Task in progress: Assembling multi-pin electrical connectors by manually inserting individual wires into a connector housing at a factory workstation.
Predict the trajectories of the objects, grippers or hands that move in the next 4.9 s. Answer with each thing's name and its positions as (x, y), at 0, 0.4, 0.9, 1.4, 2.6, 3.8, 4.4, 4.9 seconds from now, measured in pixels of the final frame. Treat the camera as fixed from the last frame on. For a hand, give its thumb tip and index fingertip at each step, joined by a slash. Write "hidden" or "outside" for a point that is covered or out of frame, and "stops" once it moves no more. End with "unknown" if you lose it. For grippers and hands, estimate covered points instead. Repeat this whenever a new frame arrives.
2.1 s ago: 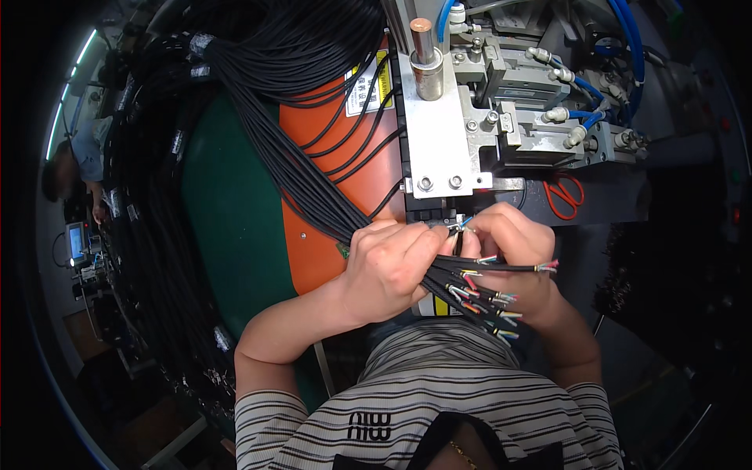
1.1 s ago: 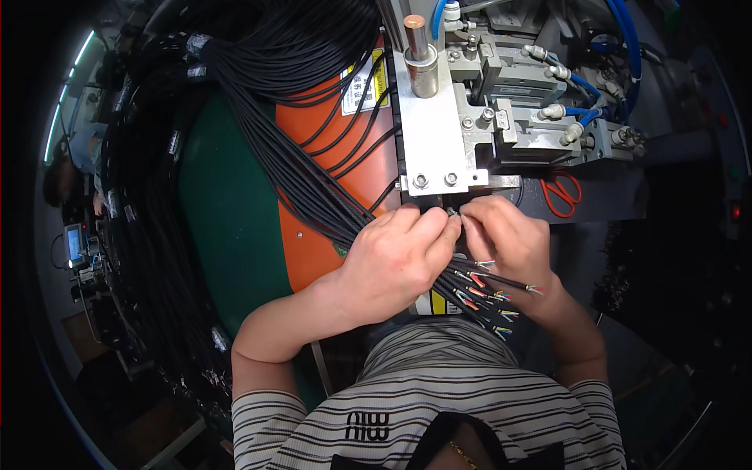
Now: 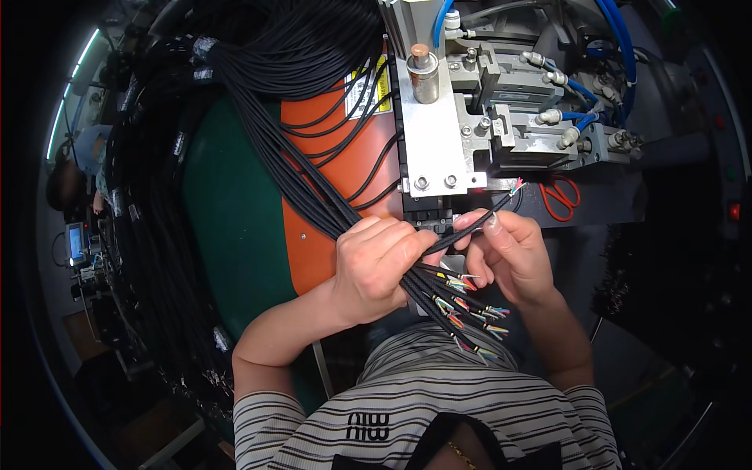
left hand: (433, 259)/(433, 233) (448, 262)/(446, 239) (450, 251)/(442, 241) (449, 266)/(439, 247) (431, 265)/(452, 223) (428, 274)/(440, 240) (444, 261)/(446, 240) (449, 259)/(443, 242)
right hand: (477, 232)/(460, 223) (454, 245)/(449, 228) (479, 232)/(455, 224) (474, 231)/(460, 225) (469, 226)/(471, 223) (466, 246)/(456, 231) (464, 235)/(457, 228) (463, 247)/(460, 215)

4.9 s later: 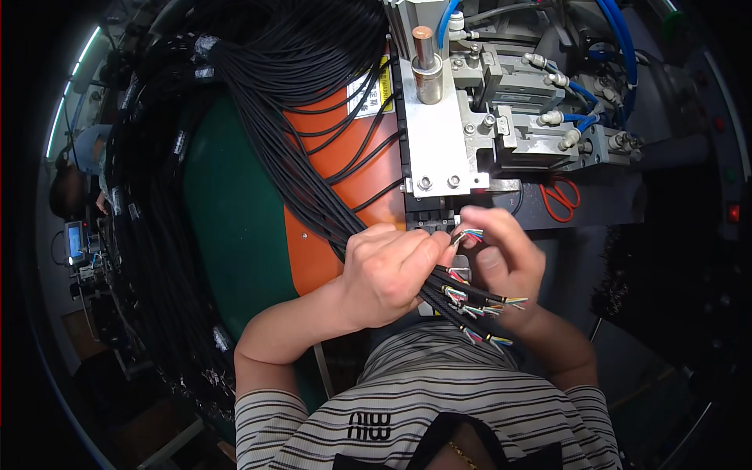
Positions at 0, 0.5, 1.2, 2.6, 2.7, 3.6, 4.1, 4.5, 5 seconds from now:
left hand: (452, 260)/(445, 243) (445, 269)/(447, 249) (428, 252)/(447, 220) (433, 263)/(438, 229) (430, 260)/(442, 224) (452, 250)/(450, 231) (449, 246)/(446, 231) (446, 263)/(445, 249) (432, 257)/(449, 220)
right hand: (465, 248)/(462, 215) (471, 236)/(457, 226) (472, 227)/(475, 226) (468, 233)/(461, 221) (466, 231)/(460, 222) (456, 254)/(449, 214) (470, 235)/(455, 219) (470, 233)/(468, 226) (470, 229)/(473, 226)

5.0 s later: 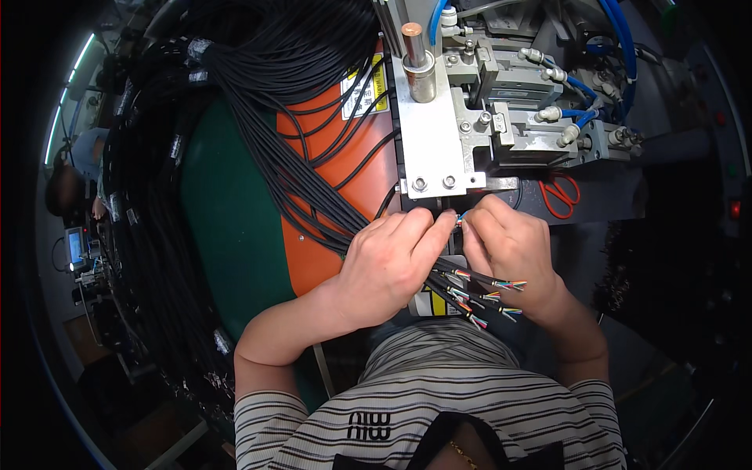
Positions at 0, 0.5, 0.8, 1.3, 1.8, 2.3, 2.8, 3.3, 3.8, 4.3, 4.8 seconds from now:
bundle of black cables: (310, 195) (313, 194) (310, 191) (280, 183) (286, 185) (304, 191) stops
left hand: (429, 257)/(446, 219) (436, 257)/(459, 221) (433, 249)/(452, 221) (400, 239)/(410, 212) (422, 255)/(430, 225) (451, 266)/(451, 234) (450, 249)/(443, 237) (455, 253)/(447, 237) (440, 253)/(444, 242) (441, 259)/(438, 251) (431, 268)/(447, 222)
right hand: (468, 228)/(471, 225) (472, 226)/(472, 221) (468, 218)/(469, 217) (473, 232)/(474, 215) (455, 233)/(447, 218) (461, 241)/(451, 224) (481, 225)/(455, 219) (478, 233)/(454, 226) (471, 227)/(456, 217) (467, 232)/(458, 226) (473, 230)/(476, 230)

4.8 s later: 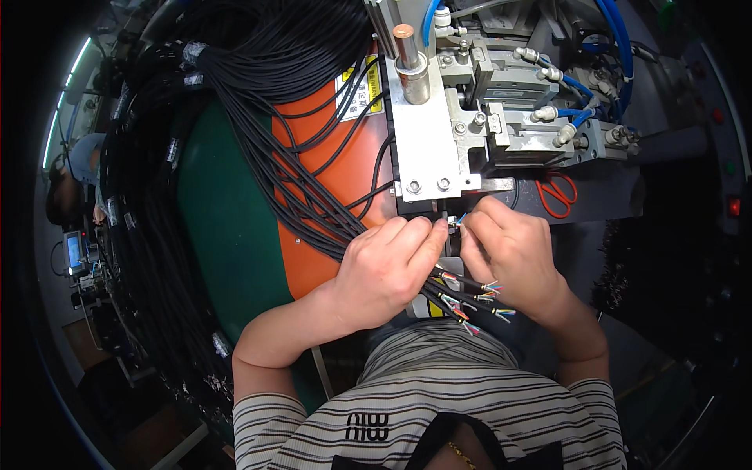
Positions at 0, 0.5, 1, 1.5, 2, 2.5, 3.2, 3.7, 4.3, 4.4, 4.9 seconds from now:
left hand: (427, 269)/(443, 222) (426, 263)/(450, 225) (414, 252)/(436, 222) (415, 263)/(428, 226) (441, 266)/(452, 237) (444, 258)/(437, 237) (443, 251)/(437, 240) (430, 258)/(437, 225) (426, 261)/(454, 221) (426, 259)/(456, 219) (381, 250)/(404, 221)
right hand: (469, 231)/(472, 230) (466, 227)/(468, 224) (466, 219)/(467, 215) (462, 239)/(452, 218) (461, 228)/(457, 228) (449, 247)/(447, 208) (467, 229)/(449, 226) (461, 231)/(467, 227) (465, 227)/(466, 223) (468, 224)/(469, 220) (466, 225)/(469, 215)

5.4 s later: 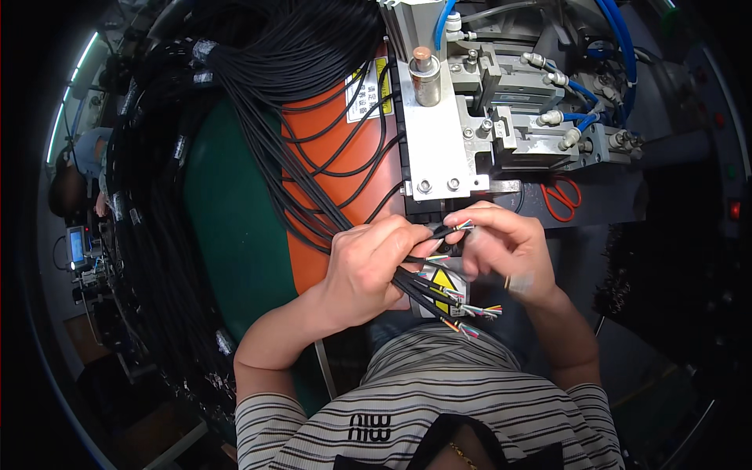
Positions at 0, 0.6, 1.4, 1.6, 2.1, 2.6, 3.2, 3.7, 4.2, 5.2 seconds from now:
left hand: (422, 257)/(425, 237) (449, 249)/(441, 242) (446, 252)/(439, 246) (445, 256)/(441, 251) (433, 265)/(450, 222) (433, 262)/(458, 225) (394, 251)/(415, 224) (424, 251)/(425, 230) (446, 258)/(447, 236) (435, 262)/(436, 260)
right hand: (462, 239)/(450, 221) (455, 237)/(455, 210) (477, 229)/(455, 223) (475, 234)/(454, 228) (472, 232)/(476, 230) (473, 229)/(476, 224) (468, 228)/(471, 221) (460, 236)/(454, 212) (457, 246)/(449, 222) (462, 239)/(448, 228)

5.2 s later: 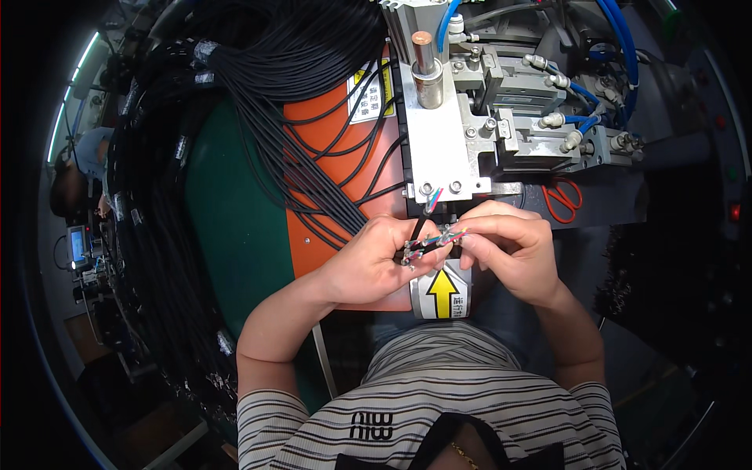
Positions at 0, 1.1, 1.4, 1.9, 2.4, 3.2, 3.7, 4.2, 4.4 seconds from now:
bundle of black cables: (315, 195) (318, 200) (319, 198) (319, 196) (301, 192) (304, 185) (318, 189) stops
left hand: (437, 264)/(438, 262) (437, 270)/(456, 225) (438, 260)/(464, 225) (436, 259)/(461, 226) (397, 250)/(419, 225) (435, 244)/(436, 227) (448, 252)/(454, 239) (448, 252)/(444, 247) (450, 253)/(446, 244)
right hand: (464, 241)/(451, 230) (474, 234)/(477, 229) (477, 231)/(478, 220) (471, 223)/(473, 214) (476, 225)/(479, 217) (470, 233)/(456, 224) (469, 230)/(462, 223) (471, 240)/(460, 216) (477, 238)/(456, 230)

